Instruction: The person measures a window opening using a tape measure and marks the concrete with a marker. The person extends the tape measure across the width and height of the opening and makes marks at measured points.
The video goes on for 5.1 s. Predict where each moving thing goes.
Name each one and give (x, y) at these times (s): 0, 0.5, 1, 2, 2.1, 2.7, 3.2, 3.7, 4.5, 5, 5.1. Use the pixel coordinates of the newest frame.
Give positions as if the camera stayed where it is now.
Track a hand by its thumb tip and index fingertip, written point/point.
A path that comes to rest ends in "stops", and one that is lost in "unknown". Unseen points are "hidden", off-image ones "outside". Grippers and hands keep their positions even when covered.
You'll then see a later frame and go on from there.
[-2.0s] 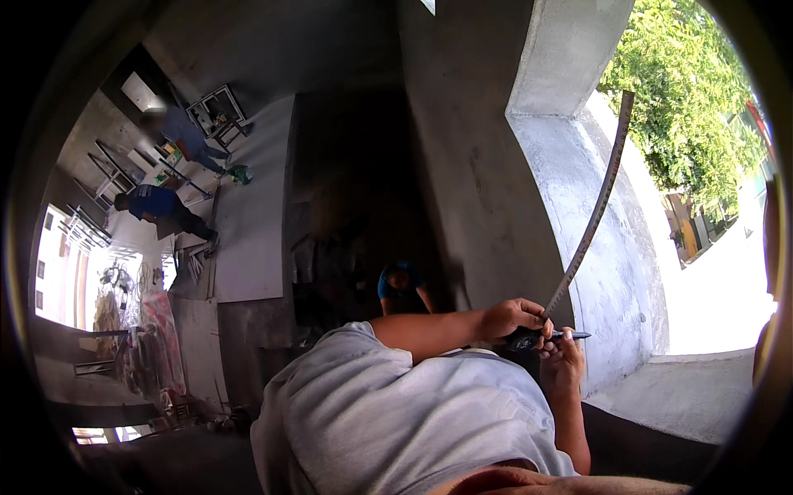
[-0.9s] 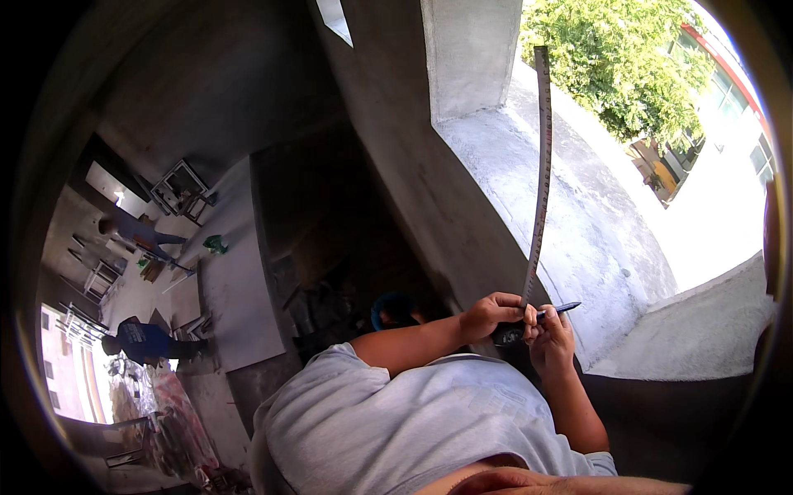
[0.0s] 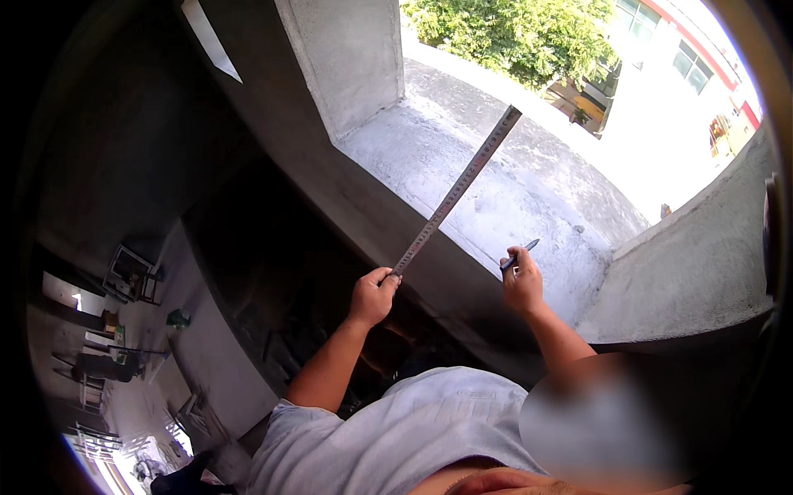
black tape measure with white blade: (449, 202) (374, 127) (356, 84) (355, 94) (354, 94) (356, 93) (358, 92) (358, 92) (341, 102) stops
black marker pen: (519, 255) (511, 229) (511, 230) (511, 231) (510, 231) (511, 232) (514, 233) (454, 145) (379, 89) stops
left hand: (396, 276)/(399, 277) (326, 159)/(320, 168) (313, 107)/(306, 112) (319, 119)/(305, 125) stops
right hand: (504, 261)/(511, 251) (496, 239)/(503, 224) (496, 240)/(503, 225) (496, 242)/(503, 226) (496, 242)/(503, 226) (497, 241)/(504, 226) (500, 242)/(507, 230) (446, 139)/(446, 136) (368, 87)/(367, 88) stops

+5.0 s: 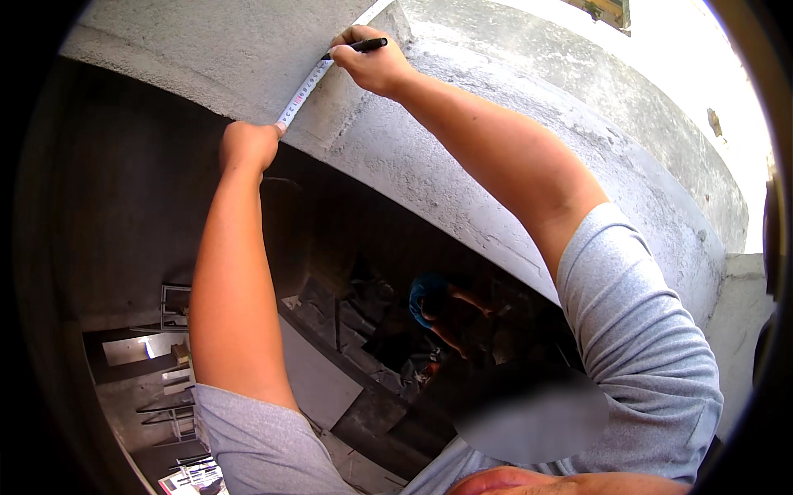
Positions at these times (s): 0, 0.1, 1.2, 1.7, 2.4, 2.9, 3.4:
black tape measure with white blade: (305, 90) (305, 90) (330, 62) (349, 69) hidden hidden hidden
black marker pen: (356, 48) (355, 48) (576, 115) (583, 130) (580, 131) (583, 130) hidden
left hand: (282, 126)/(262, 140) (281, 126)/(262, 139) (284, 129)/(265, 142) (296, 137)/(283, 159) unknown
right hand: (335, 51)/(337, 50) (335, 52)/(337, 50) (561, 112)/(565, 95) (577, 131)/(579, 110) stops

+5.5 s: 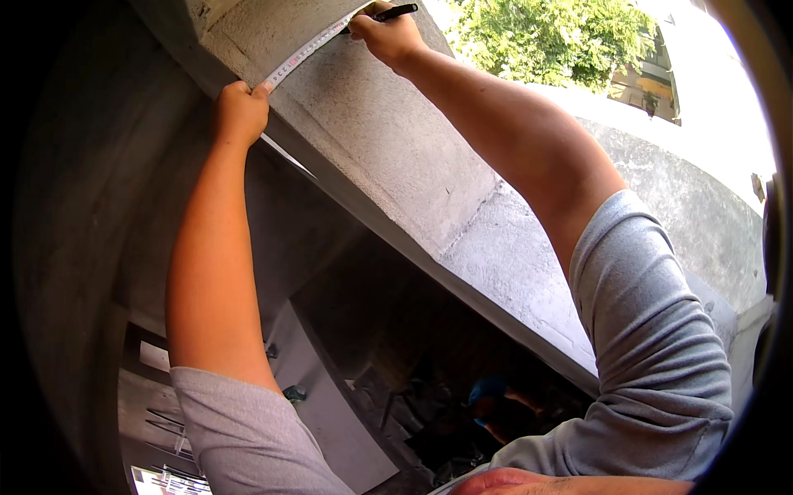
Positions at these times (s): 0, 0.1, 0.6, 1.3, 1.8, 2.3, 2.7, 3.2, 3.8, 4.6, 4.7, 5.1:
black tape measure with white blade: (304, 53) (304, 52) (305, 52) (307, 50) (312, 41) (321, 28) (349, 31) (604, 313) (723, 380) (723, 399) (723, 392) (720, 404)
black marker pen: (384, 16) (378, 20) (372, 26) (370, 30) (552, 242) (632, 361) (629, 358) (667, 373) hidden hidden hidden (734, 345)
left hand: (268, 80)/(249, 107) (268, 80)/(249, 107) (269, 83)/(254, 104) (270, 84)/(254, 104) (269, 80)/(255, 101) (267, 81)/(255, 101) (332, 99)/(331, 113) (601, 368)/(603, 372) (688, 441)/(688, 443) (691, 453)/(689, 458) (693, 447)/(693, 450) (691, 454)/(689, 457)
right hand: (350, 24)/(355, 27) (346, 27)/(352, 29) (344, 33)/(351, 30) (343, 42)/(350, 37) (533, 237)/(531, 225) (624, 358)/(636, 339) (623, 356)/(634, 336) (659, 369)/(667, 354) unknown

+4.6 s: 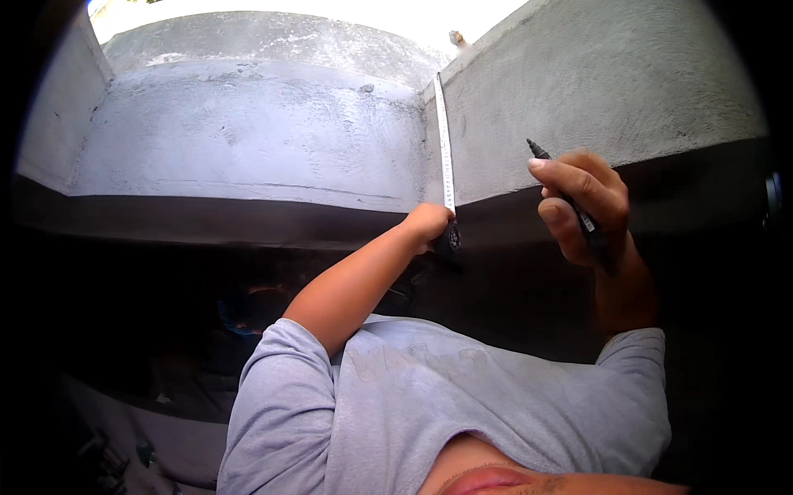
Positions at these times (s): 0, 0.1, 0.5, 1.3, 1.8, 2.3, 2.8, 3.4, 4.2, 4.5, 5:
black tape measure with white blade: (446, 155) (438, 147) (445, 160) (444, 156) (445, 156) (447, 154) (461, 128) (635, 42) (659, 67) (667, 30) (648, 21)
black marker pen: (570, 202) (577, 170) (407, 86) (443, 105) (443, 107) (444, 98) (633, 115) (666, 165) (653, 186) (637, 182) (577, 172)
left hand: (451, 216)/(453, 222) (445, 210)/(449, 213) (451, 216)/(452, 221) (447, 213)/(448, 220) (445, 214)/(449, 218) (447, 214)/(452, 217) (465, 183)/(467, 188) (624, 146)/(633, 163) (599, 220)/(613, 190) (635, 249)/(690, 188) (606, 184)/(586, 132)
right hand: (546, 205)/(536, 167) (521, 166)/(507, 135) (403, 110)/(410, 108) (442, 123)/(453, 119) (443, 123)/(452, 118) (442, 117)/(454, 112) (590, 84)/(602, 58) (643, 222)/(651, 166) (626, 211)/(646, 174) (618, 190)/(651, 162) (647, 207)/(668, 131)

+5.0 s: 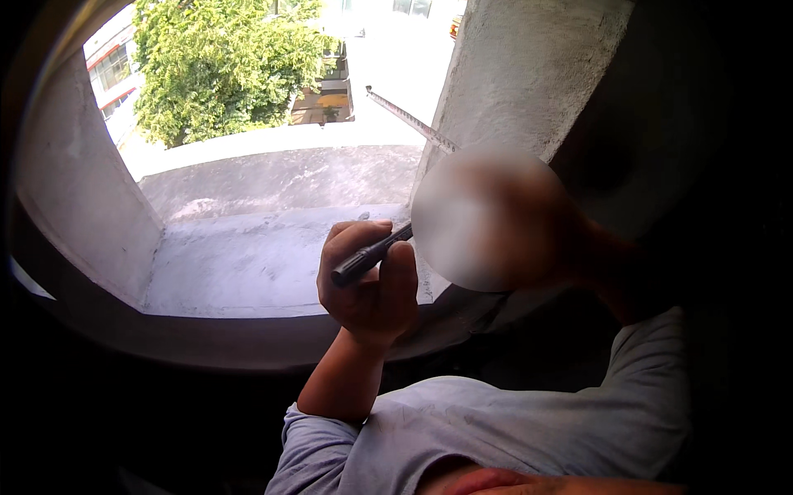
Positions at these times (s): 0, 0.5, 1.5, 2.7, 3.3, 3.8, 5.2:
black tape measure with white blade: (419, 126) (305, 194) (446, 249) (556, 56) (546, 55) (552, 48) (573, 55)
black marker pen: (378, 249) (379, 250) (395, 207) (396, 222) (395, 218) (376, 150) (467, 50)
left hand: (401, 245)/(380, 229) (334, 227)/(373, 229) (357, 186)/(388, 187) (363, 209)/(388, 203) (367, 206)/(391, 204) (376, 153)/(372, 135) (488, 46)/(478, 33)
right hand: (501, 233)/(463, 182) (456, 304)/(455, 294) (560, 291)/(523, 305) (594, 97)/(615, 87) (581, 84)/(603, 96) (630, 77)/(630, 102) (691, 138)/(671, 111)

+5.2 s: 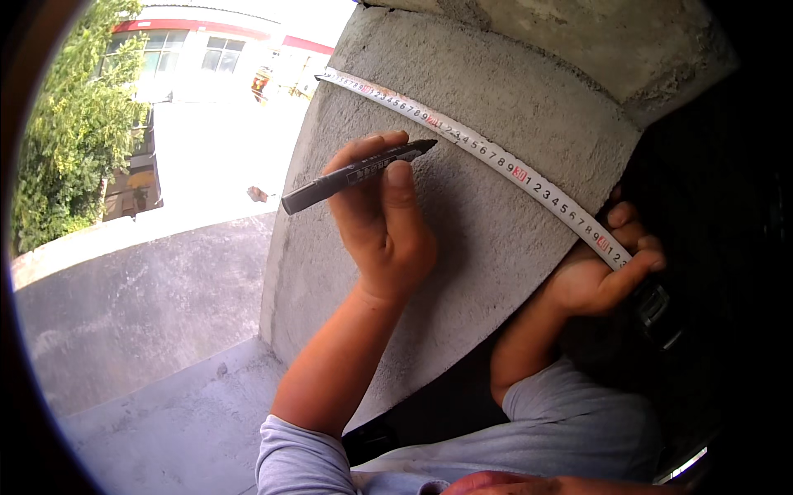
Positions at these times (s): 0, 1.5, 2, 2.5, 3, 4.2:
black tape measure with white blade: (498, 158) (500, 147) (504, 150) (504, 150) (503, 150) (514, 163)
black marker pen: (358, 174) (363, 167) (383, 159) (388, 157) (377, 159) (275, 349)
left hand: (396, 167)/(376, 139) (406, 162)/(385, 133) (421, 155)/(403, 127) (424, 155)/(409, 125) (418, 157)/(400, 131) (299, 338)/(277, 321)
right hand: (656, 272)/(632, 239) (669, 263)/(636, 231) (669, 263)/(638, 233) (671, 262)/(639, 234) (666, 260)/(635, 232) (652, 266)/(603, 183)

